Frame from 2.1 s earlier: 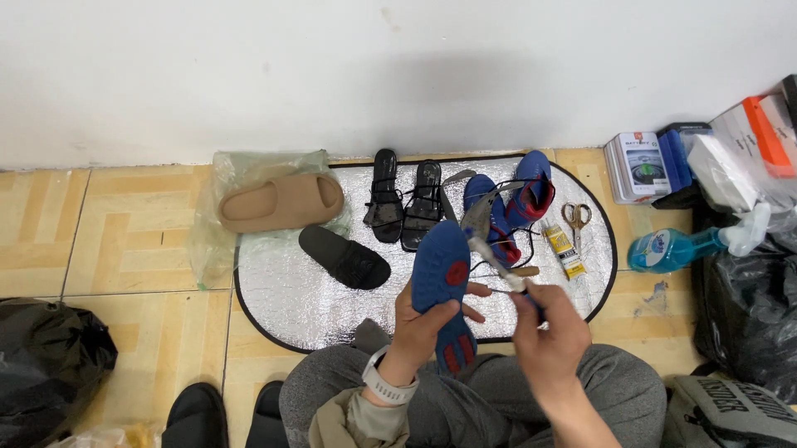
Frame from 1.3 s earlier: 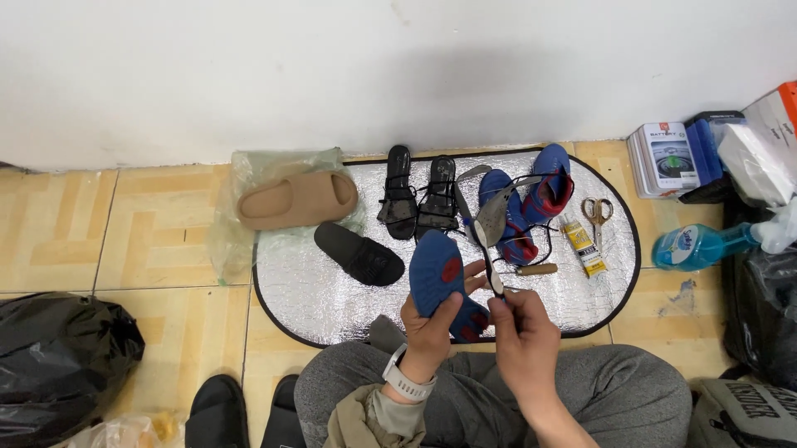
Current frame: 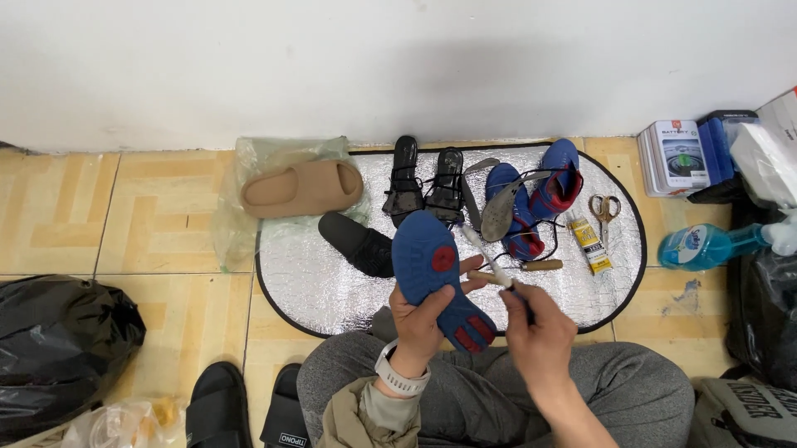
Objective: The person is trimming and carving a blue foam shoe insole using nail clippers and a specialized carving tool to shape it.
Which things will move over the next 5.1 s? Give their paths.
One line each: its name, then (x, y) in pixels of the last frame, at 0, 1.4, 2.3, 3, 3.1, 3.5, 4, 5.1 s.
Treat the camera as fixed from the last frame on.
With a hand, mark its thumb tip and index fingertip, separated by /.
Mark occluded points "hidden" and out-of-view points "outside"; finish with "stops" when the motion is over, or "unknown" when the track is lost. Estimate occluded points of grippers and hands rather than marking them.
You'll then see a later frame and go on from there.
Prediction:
blue shoe sole with red patches: (438, 279) (458, 318) (461, 320) (417, 279) (417, 274) (411, 275) (393, 274) (383, 282)
toothbrush: hidden (475, 324) (512, 287) (486, 285) (483, 284) (461, 291) stops
long wooden-handled carving tool: (487, 277) (487, 277) (487, 277) (487, 277) (487, 277) (467, 278) (515, 332) (464, 350)
left hand: (451, 292)/(443, 254) (435, 268)/(483, 271) (440, 271)/(486, 278) (374, 251)/(421, 237) (375, 257)/(406, 239) (362, 250)/(409, 231) (350, 268)/(388, 231) (381, 298)/(401, 246)
right hand: (509, 297)/(513, 285) (515, 333)/(516, 345) (557, 307)/(543, 316) (496, 298)/(502, 292) (500, 288)/(504, 282) (516, 290)/(510, 280) (527, 298)/(533, 281) (430, 310)/(434, 305)

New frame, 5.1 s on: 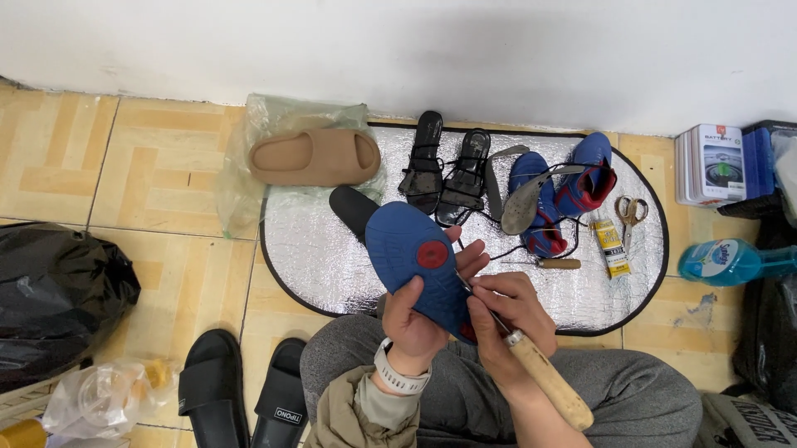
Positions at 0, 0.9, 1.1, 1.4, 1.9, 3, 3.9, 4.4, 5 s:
blue shoe sole with red patches: (421, 265) (420, 266) (423, 267) (424, 268) (425, 270) (429, 272) (440, 259) (447, 259) (478, 257)
long wooden-handled carving tool: (528, 357) (491, 360) (493, 365) (510, 365) (505, 368) (497, 377) (547, 371) (630, 342) (612, 381)
left hand: (419, 283)/(444, 229) (421, 287)/(435, 244) (423, 285)/(439, 243) (425, 286)/(437, 246) (426, 288)/(438, 245) (412, 286)/(451, 241) (388, 252)/(432, 220) (405, 246)/(450, 232) (470, 287)/(470, 275)
right hand: (468, 301)/(476, 297) (456, 300)/(460, 303) (454, 302)/(458, 305) (469, 311)/(473, 309) (461, 311)/(468, 313) (456, 318)/(463, 322) (486, 315)/(496, 307) (506, 278)/(507, 276) (498, 306)/(513, 311)

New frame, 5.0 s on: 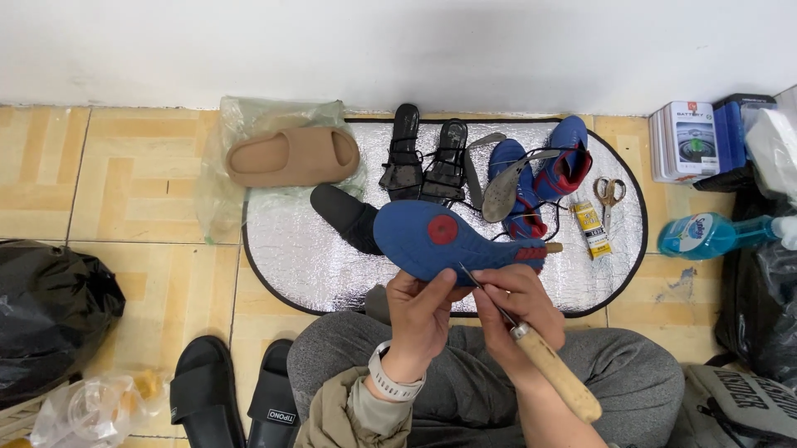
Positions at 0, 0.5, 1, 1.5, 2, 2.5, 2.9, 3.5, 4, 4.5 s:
blue shoe sole with red patches: (453, 246) (474, 264) (474, 263) (476, 264) (475, 266) (477, 265) (473, 267) (506, 265) (528, 258) (516, 253)
long wooden-handled carving tool: (538, 351) (529, 370) (536, 372) (521, 376) (515, 379) (506, 381) (542, 371) (619, 359) (642, 312) (615, 304)
left hand: (446, 277)/(446, 265) (465, 306)/(467, 290) (468, 300)/(470, 280) (465, 300)/(466, 282) (463, 301)/(463, 280) (465, 301)/(468, 283) (470, 303)/(471, 284) (492, 285)/(493, 234) (517, 247)/(524, 200) (505, 240)/(504, 205)
right hand: (475, 293)/(488, 297) (471, 305)/(482, 318) (484, 303)/(492, 315) (477, 305)/(485, 315) (474, 308)/(480, 320) (472, 310)/(478, 320) (502, 300)/(519, 308) (539, 307)/(555, 303) (560, 288)/(569, 283) (545, 274)/(557, 273)

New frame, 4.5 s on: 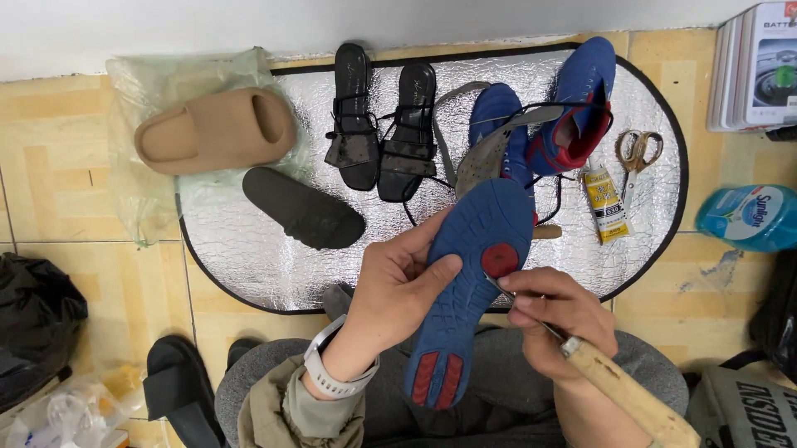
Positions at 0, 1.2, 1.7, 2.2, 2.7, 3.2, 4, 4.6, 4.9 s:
blue shoe sole with red patches: (467, 284) (470, 283) (466, 287) (469, 287) (471, 289) (471, 293) (474, 265) (466, 272) (462, 274)
long wooden-handled carving tool: (595, 367) (574, 390) (569, 395) (574, 396) (570, 398) (596, 368) (617, 391) (595, 403) (583, 394)
left hand: (453, 266)/(457, 209) (455, 269)/(462, 214) (454, 272)/(460, 219) (453, 273)/(457, 220) (456, 276)/(462, 224) (459, 277)/(465, 227) (449, 288)/(478, 251) (485, 316)/(484, 253) (485, 318)/(486, 265)
right hand: (509, 308)/(525, 309) (492, 337)/(506, 337) (488, 340)/(503, 340) (489, 344)/(504, 344) (486, 349)/(501, 349) (502, 348)/(511, 342) (537, 337)/(559, 339) (515, 338)/(540, 344) (505, 329)/(527, 339)

